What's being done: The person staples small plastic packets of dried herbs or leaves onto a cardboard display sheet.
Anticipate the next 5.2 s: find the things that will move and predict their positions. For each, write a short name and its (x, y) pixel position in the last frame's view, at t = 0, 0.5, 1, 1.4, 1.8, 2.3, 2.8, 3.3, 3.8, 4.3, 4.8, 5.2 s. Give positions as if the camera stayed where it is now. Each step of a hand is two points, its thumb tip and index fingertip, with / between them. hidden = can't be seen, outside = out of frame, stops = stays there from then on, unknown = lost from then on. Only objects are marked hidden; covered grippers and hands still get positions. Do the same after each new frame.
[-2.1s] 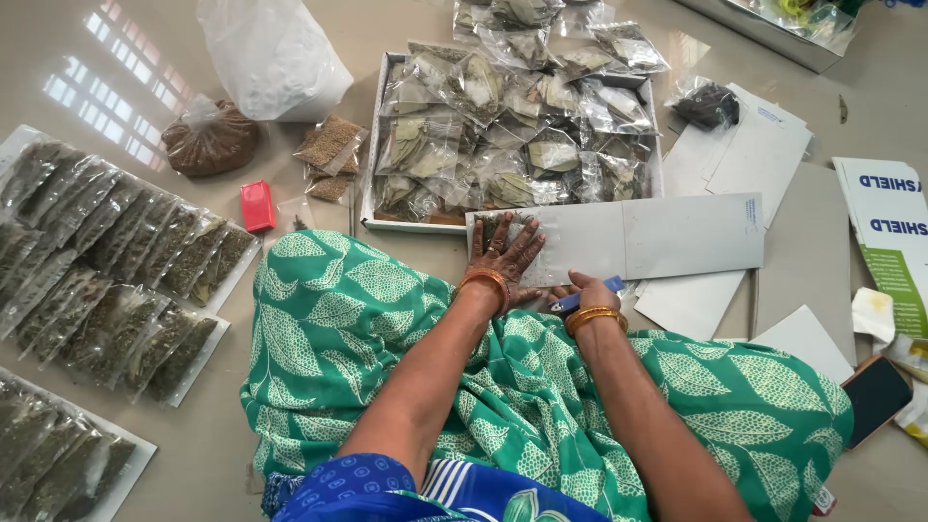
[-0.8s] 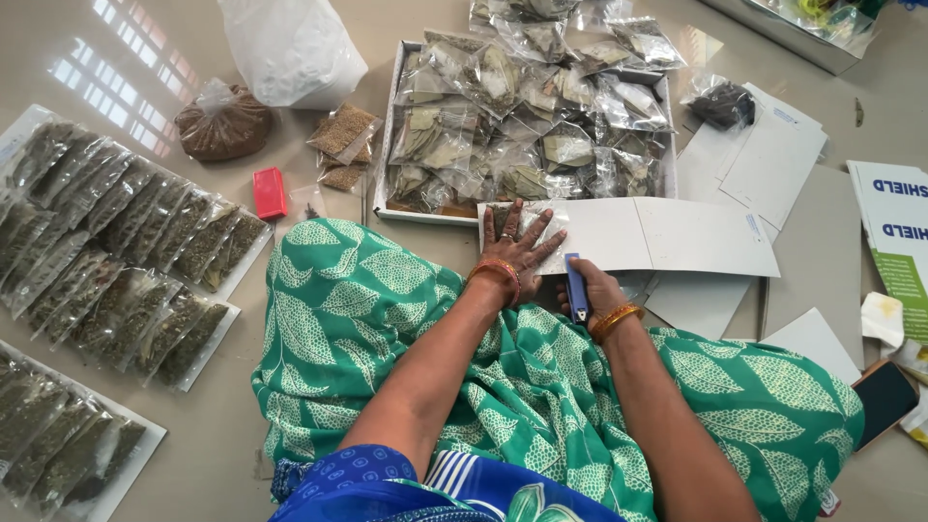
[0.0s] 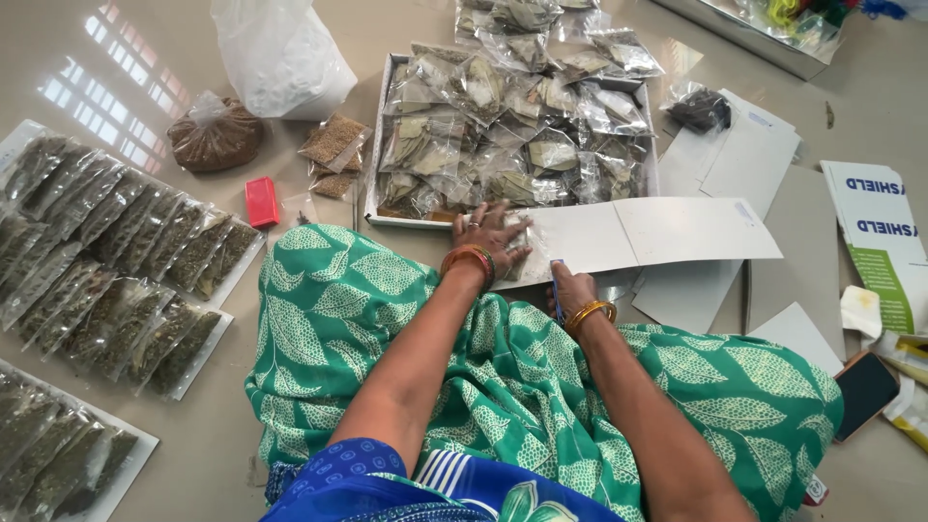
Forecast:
blue stapler: (557, 294) (558, 304) (546, 239) (546, 239) (540, 182) (546, 235) (543, 256) (590, 235) (597, 229) (576, 228) (567, 225) (565, 226)
long white cardboard display sheet: (621, 236) (611, 242) (631, 273) (637, 270) (630, 265) (601, 226) (599, 221) stops
clear packet of bay leaves: (551, 152) (551, 152) (551, 152) (551, 152) (557, 149) (513, 206) (521, 254) (535, 244) (530, 238) (522, 243) stops
left hand: (532, 252)/(531, 224) (516, 249)/(494, 214) (513, 243)/(518, 228) (511, 252)/(518, 225) (515, 262)/(509, 232) (500, 231)/(493, 202) (502, 190)/(479, 185) (509, 225)/(491, 224) (501, 196)/(490, 200) (419, 169)/(416, 177) (535, 270)/(528, 212) (487, 201)/(438, 161)
right hand: (552, 261)/(551, 286) (542, 273)/(538, 301) (552, 248)/(545, 207) (552, 251)/(569, 227) (538, 198)/(556, 178) (553, 232)/(545, 225) (546, 264)/(542, 252) (572, 222)/(580, 216) (573, 224)/(583, 212) (550, 229)/(562, 223) (541, 227)/(555, 224) (544, 225)/(560, 219)

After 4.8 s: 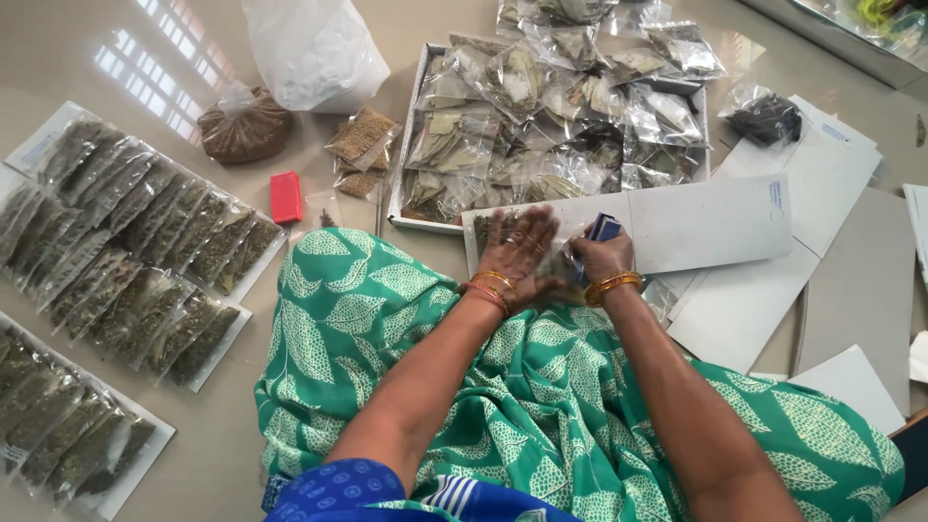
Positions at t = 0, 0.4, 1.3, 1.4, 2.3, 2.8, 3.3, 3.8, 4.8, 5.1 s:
blue stapler: (597, 238) (596, 238) (619, 274) (613, 297) (597, 295) (582, 284) (609, 294) (585, 294) (611, 269) (586, 277)
long white cardboard display sheet: (629, 232) (626, 233) (621, 234) (622, 235) (614, 227) (620, 226) (616, 224) (613, 211) stops
left hand: (561, 286)/(556, 223) (512, 212)/(462, 170) (552, 286)/(574, 246) (554, 288)/(576, 246) (558, 285)/(575, 242) (570, 286)/(571, 241) (565, 277)/(567, 236) (587, 257)/(577, 254) (330, 278)/(331, 268) (299, 260)/(297, 242)
right hand: (570, 238)/(586, 236) (573, 236)/(590, 230) (613, 252)/(626, 244) (606, 274)/(606, 274) (587, 273)/(579, 288) (578, 265)/(578, 289) (582, 306)/(609, 300) (586, 275)/(588, 269) (690, 231)/(667, 235) (663, 225)/(643, 233)

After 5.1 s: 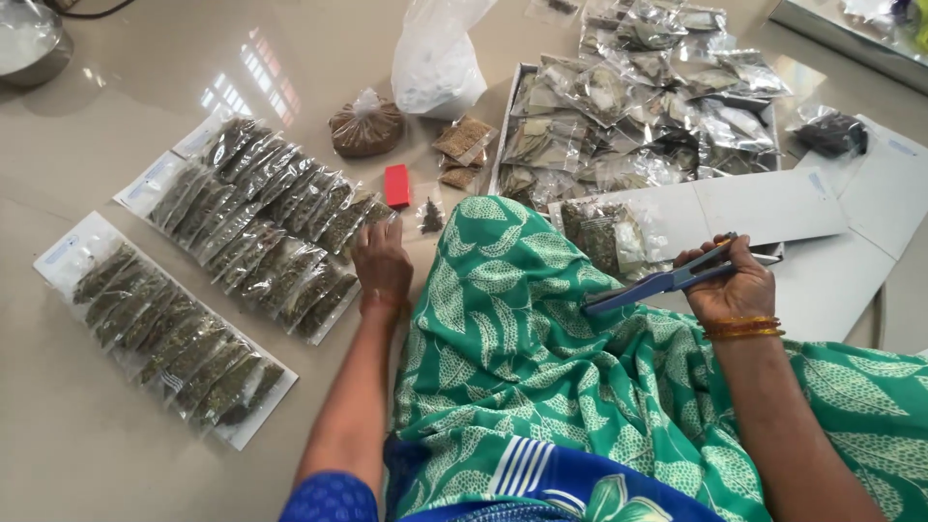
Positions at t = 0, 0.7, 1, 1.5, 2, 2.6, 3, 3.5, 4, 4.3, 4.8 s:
blue stapler: (667, 278) (680, 307) (665, 311) (663, 313) (653, 303) (631, 314) (639, 313) (606, 322) (613, 324) (614, 321) (602, 321)
small red staple box: (397, 184) (397, 184) (388, 182) (359, 145) (364, 161) stops
strip of metal staples: hidden hidden hidden (371, 181) (359, 177) (392, 169) (503, 209) (672, 270) (664, 274) (679, 275) (652, 296)
display sheet filled with herb packets: (294, 186) (279, 158) (277, 188) stops
display sheet filled with herb packets: (244, 246) (214, 215) (226, 251) stops
left hand: (398, 238)/(397, 223) (369, 191)/(349, 174) (372, 175)/(365, 176) (350, 163)/(344, 139) (371, 192)/(363, 198) (389, 179)/(378, 170) (631, 223)/(630, 221) (658, 273)/(661, 272) (649, 277)/(660, 262) (618, 257)/(640, 268) (643, 273)/(645, 280)
right hand: (752, 234)/(730, 240) (770, 276)/(748, 278) (745, 274)/(724, 279) (747, 275)/(722, 278) (737, 269)/(715, 272) (715, 269)/(683, 261) (735, 262)/(695, 252) (702, 258)/(690, 249) (662, 284)/(666, 264) (687, 283)/(681, 264) (673, 299)/(673, 290)

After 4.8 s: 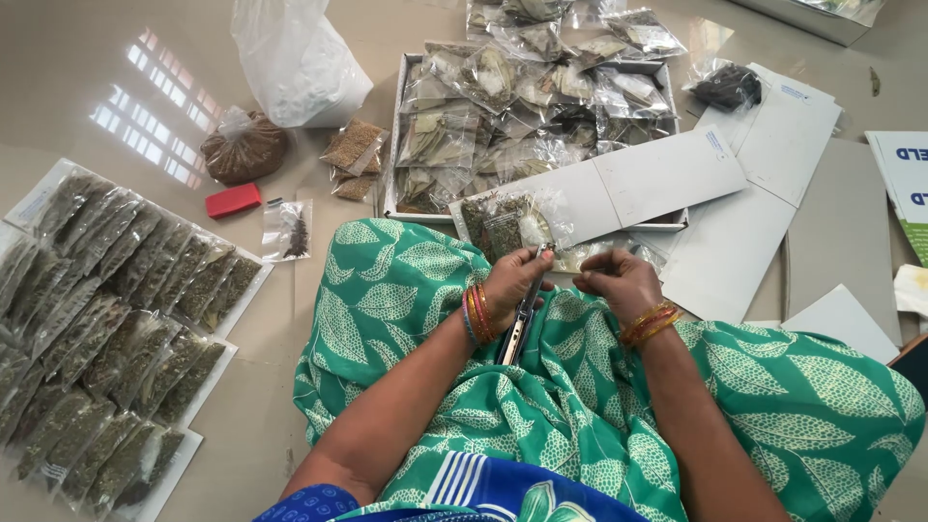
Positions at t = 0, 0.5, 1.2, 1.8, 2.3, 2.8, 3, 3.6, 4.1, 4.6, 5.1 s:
blue stapler: (522, 312) (524, 307) (541, 300) (517, 295) (519, 301) (529, 302) stops
strip of metal staples: (568, 273) hidden hidden (609, 272) (604, 256) (546, 264) (548, 263) stops
left hand: (551, 255)/(556, 260) (535, 268)/(550, 266) (561, 308)/(570, 286) (509, 250)/(517, 240) (517, 255)/(527, 258) (553, 277)/(554, 273) (545, 287)/(555, 270) stops
right hand: (587, 272)/(586, 263) (580, 303)/(580, 299) (602, 313)/(593, 310) (601, 282)/(593, 272) (603, 261)/(605, 254) (552, 269)/(548, 259) stops

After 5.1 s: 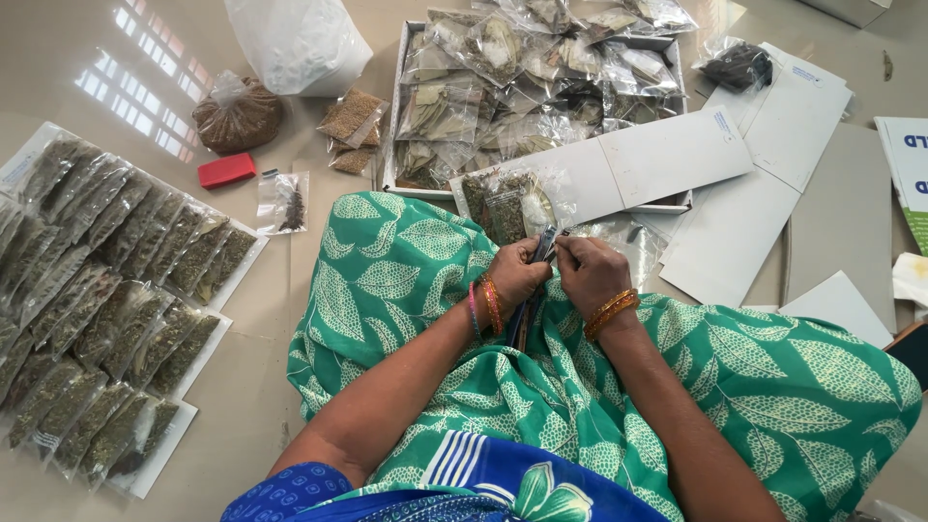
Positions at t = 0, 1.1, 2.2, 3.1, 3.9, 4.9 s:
blue stapler: (532, 287) (524, 284) (634, 231) (536, 240) (553, 245) (588, 263)
left hand: (549, 269)/(560, 254) (535, 244)/(546, 245) (587, 271)/(594, 253) (521, 303)/(517, 298) (559, 249)/(539, 193) (538, 263)/(556, 209)
right hand: (558, 247)/(559, 239) (592, 244)/(594, 246) (630, 215)/(613, 225) (539, 251)/(545, 222) (560, 249)/(556, 222) (573, 238)/(573, 258)

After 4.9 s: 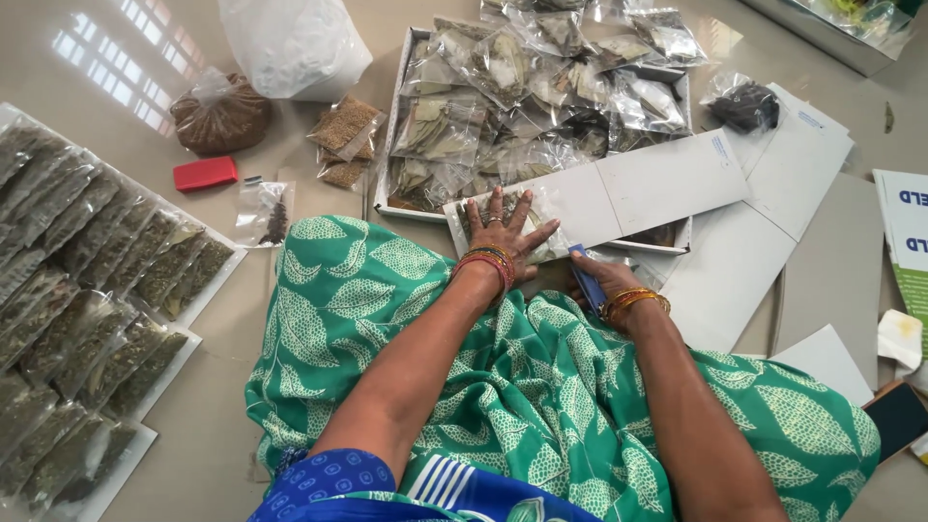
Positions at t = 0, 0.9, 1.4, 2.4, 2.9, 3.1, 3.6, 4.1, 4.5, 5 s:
blue stapler: (587, 280) (583, 268) (579, 255) (574, 190) (557, 211) (568, 143) (494, 109) (630, 214) (622, 196) (593, 200)
long white cardboard display sheet: (600, 199) (596, 191) (593, 185) (638, 231) (643, 230) (640, 209) (596, 204) (599, 213) (604, 210) (607, 210)
clear packet of bay leaves: (439, 126) (439, 126) (439, 126) (439, 126) (439, 126) (439, 126) (440, 116) (552, 196) (542, 204) (555, 221)
left hand: (537, 276)/(559, 222) (540, 272)/(555, 216) (552, 257)/(549, 208) (535, 252)/(560, 223) (533, 253)/(558, 218) (513, 244)/(534, 205) (518, 246)/(517, 199) (511, 238)/(524, 201) (493, 203)/(489, 180) (538, 209)/(541, 184)
right hand: (574, 254)/(572, 273) (577, 237)/(570, 262) (570, 228)/(572, 250) (574, 216)/(574, 165) (586, 217)/(588, 199) (549, 191)/(565, 157) (470, 131)/(495, 130) (604, 207)/(617, 197) (592, 195)/(614, 175) (589, 215)/(586, 195)

